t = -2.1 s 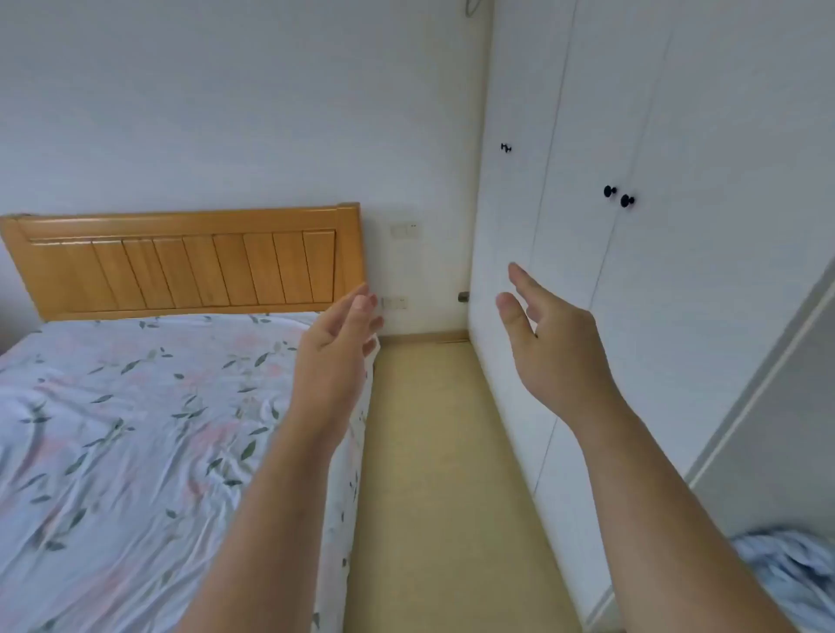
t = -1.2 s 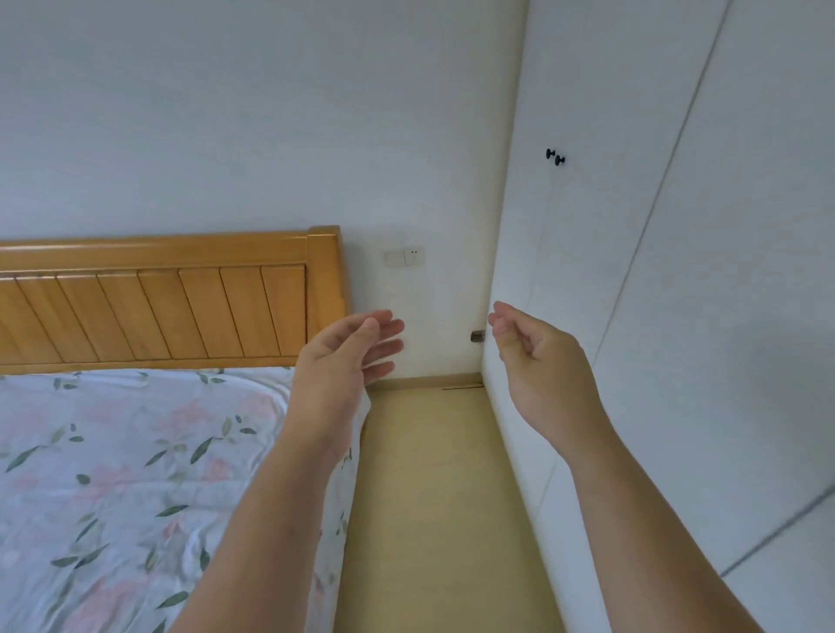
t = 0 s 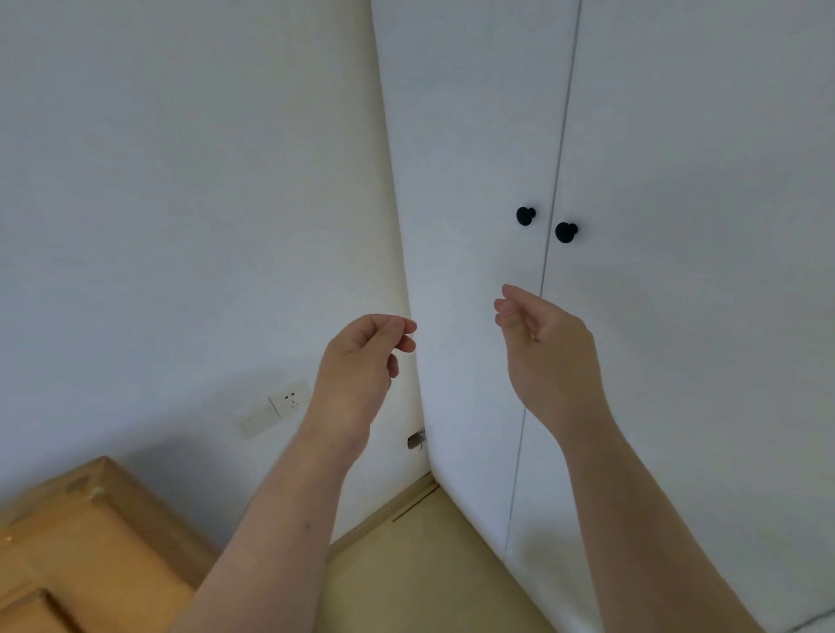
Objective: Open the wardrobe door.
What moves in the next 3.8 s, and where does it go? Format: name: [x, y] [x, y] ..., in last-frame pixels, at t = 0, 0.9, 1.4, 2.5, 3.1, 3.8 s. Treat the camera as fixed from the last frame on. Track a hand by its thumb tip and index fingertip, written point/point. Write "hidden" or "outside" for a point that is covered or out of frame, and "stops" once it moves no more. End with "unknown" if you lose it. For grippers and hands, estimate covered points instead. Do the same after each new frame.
white wardrobe door with black knob: [476, 235] [461, 198] [436, 198] [294, 186] [277, 189] [258, 184]
left hand: [391, 328]/[414, 329] [514, 215]/[524, 208] [438, 231]/[445, 239] [217, 224]/[244, 224] [187, 231]/[188, 214] [262, 237]/[279, 234]
right hand: [509, 302]/[504, 286] [548, 264]/[560, 261] [485, 245]/[501, 231] [243, 245]/[262, 267] [197, 210]/[207, 243] [303, 232]/[311, 231]

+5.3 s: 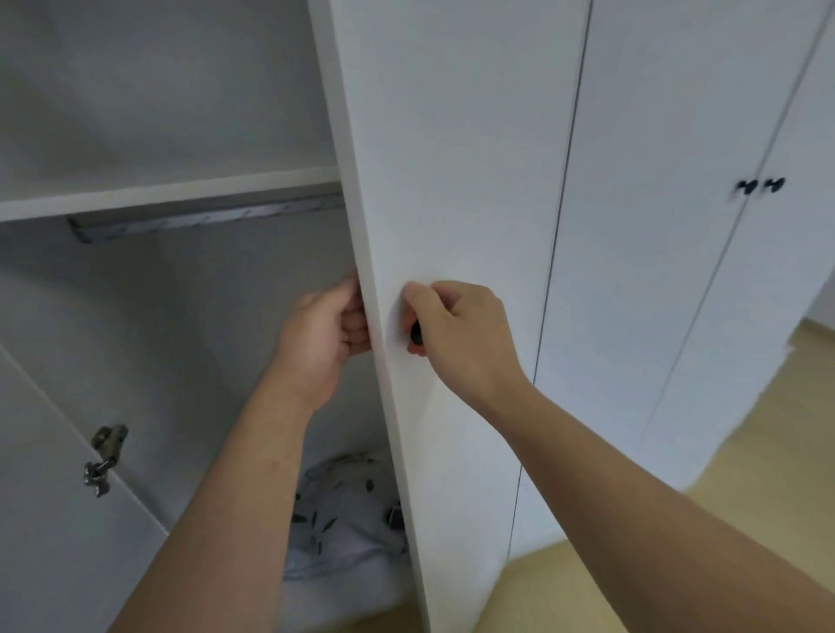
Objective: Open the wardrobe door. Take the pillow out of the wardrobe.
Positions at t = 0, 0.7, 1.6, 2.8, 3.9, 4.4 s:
white wardrobe door with black knob: [463, 248] [765, 281] [610, 574] stops
floral pillow: [346, 509] [346, 509] [346, 509] [346, 509] [385, 515] [374, 558]
left hand: [363, 271]/[400, 295] [698, 335]/[715, 319] [520, 382]/[538, 388] [406, 538]/[411, 537] [390, 550]/[386, 567] [356, 562]/[355, 564]
right hand: [414, 285]/[413, 334] outside [570, 386]/[594, 406] [439, 553]/[437, 556] [409, 546]/[410, 552] [379, 559]/[377, 565]

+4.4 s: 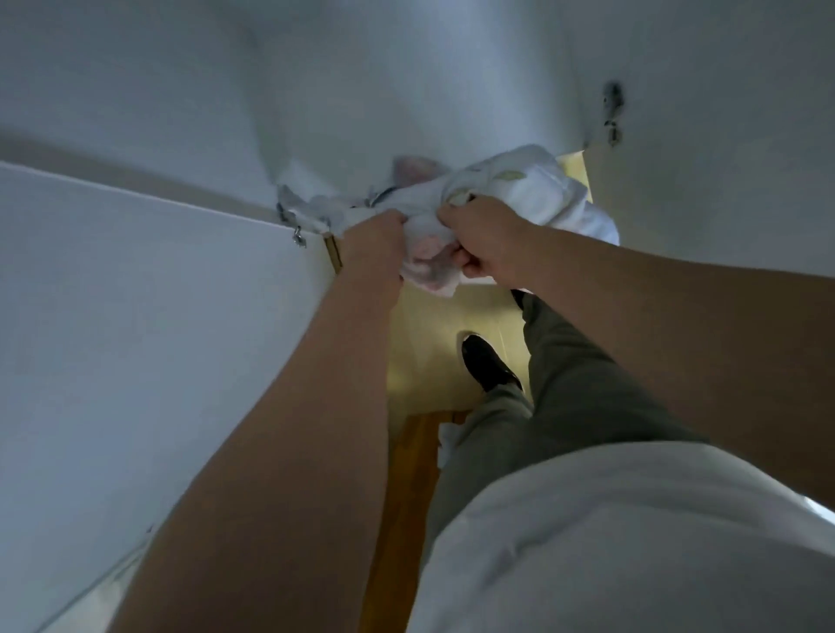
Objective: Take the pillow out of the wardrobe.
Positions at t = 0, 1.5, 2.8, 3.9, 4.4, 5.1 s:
floral pillow: [437, 215] outside hidden hidden hidden hidden

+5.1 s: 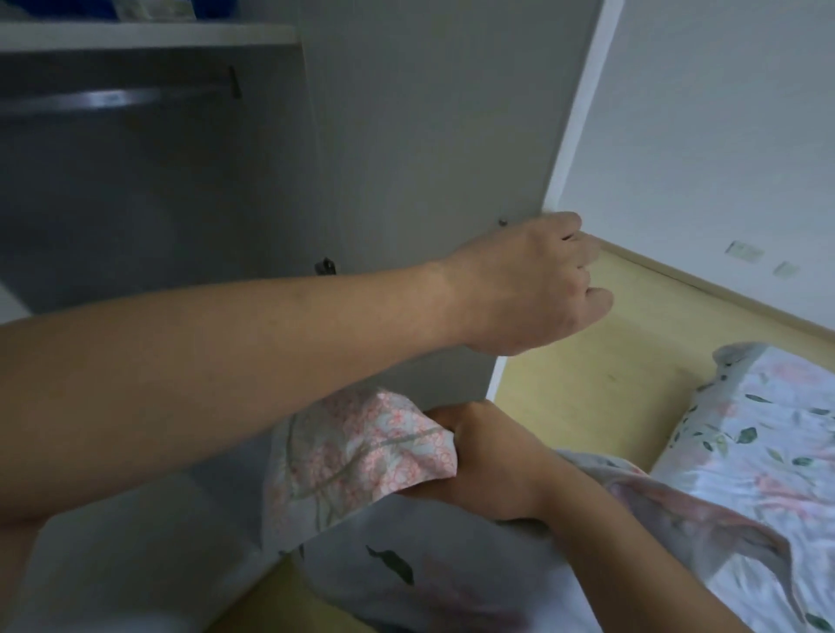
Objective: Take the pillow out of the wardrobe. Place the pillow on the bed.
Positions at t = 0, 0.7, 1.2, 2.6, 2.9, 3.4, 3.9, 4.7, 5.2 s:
white wardrobe door with black knob: [437, 183] [183, 192] [168, 177] [168, 177] hidden hidden hidden hidden hidden
floral pillow: [470, 548] [339, 549] [291, 486] [491, 355] [594, 362] [708, 585] outside outside outside
left hand: [533, 278]/[522, 300] [190, 321]/[204, 285] [146, 318]/[177, 260] [420, 347]/[441, 319] [485, 337]/[512, 310] [705, 420]/[697, 413] outside outside outside
right hand: [394, 483]/[410, 460] [210, 506]/[242, 483] [154, 436]/[181, 418] [524, 250]/[521, 265] [677, 218]/[655, 226] outside outside unknown

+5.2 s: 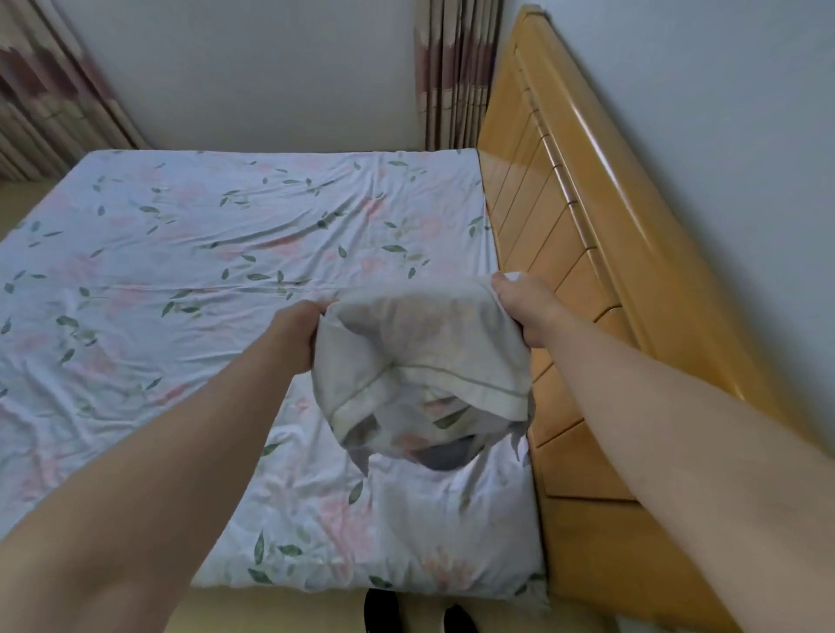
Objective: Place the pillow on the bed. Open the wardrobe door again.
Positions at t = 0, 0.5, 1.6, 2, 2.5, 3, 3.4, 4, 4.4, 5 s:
floral pillow: [424, 365] [444, 327] [452, 428] [450, 437] [441, 434] stops
left hand: [335, 309]/[344, 309] [379, 342]/[377, 335] [360, 523]/[370, 508] [355, 558]/[361, 517] outside/[303, 608] outside unknown
right hand: [491, 268]/[493, 286] [498, 322]/[517, 336] [568, 542]/[551, 491] [557, 538]/[545, 501] [424, 558]/[419, 550] outside unknown

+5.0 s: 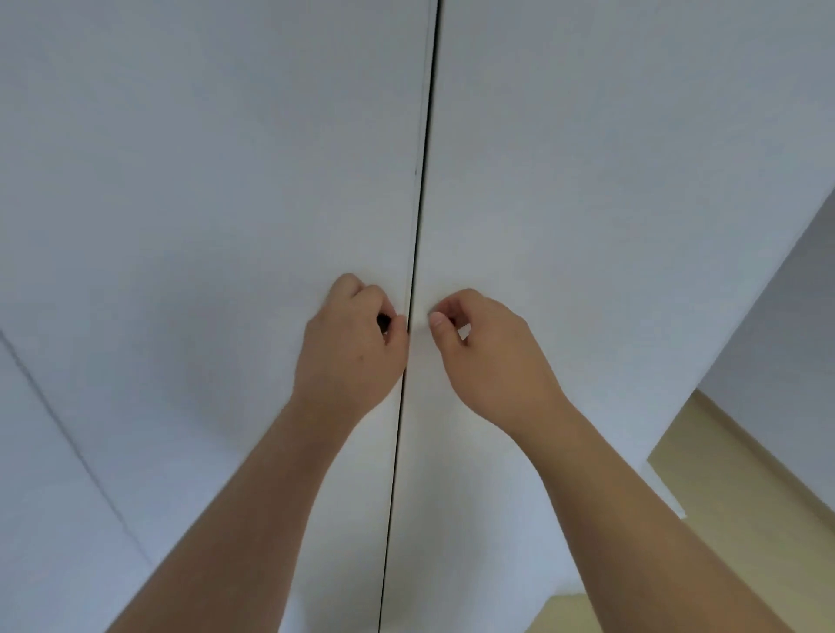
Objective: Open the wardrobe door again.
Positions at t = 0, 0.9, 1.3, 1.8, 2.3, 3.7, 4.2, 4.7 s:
white wardrobe door with black knob: [235, 287] outside outside outside hidden hidden hidden hidden
white wardrobe door with black knob: [587, 274] [587, 274] [587, 274] [587, 274] [587, 274] [603, 317] [673, 413] outside
left hand: [398, 318]/[388, 324] outside unknown
right hand: [437, 313]/[435, 315] outside unknown

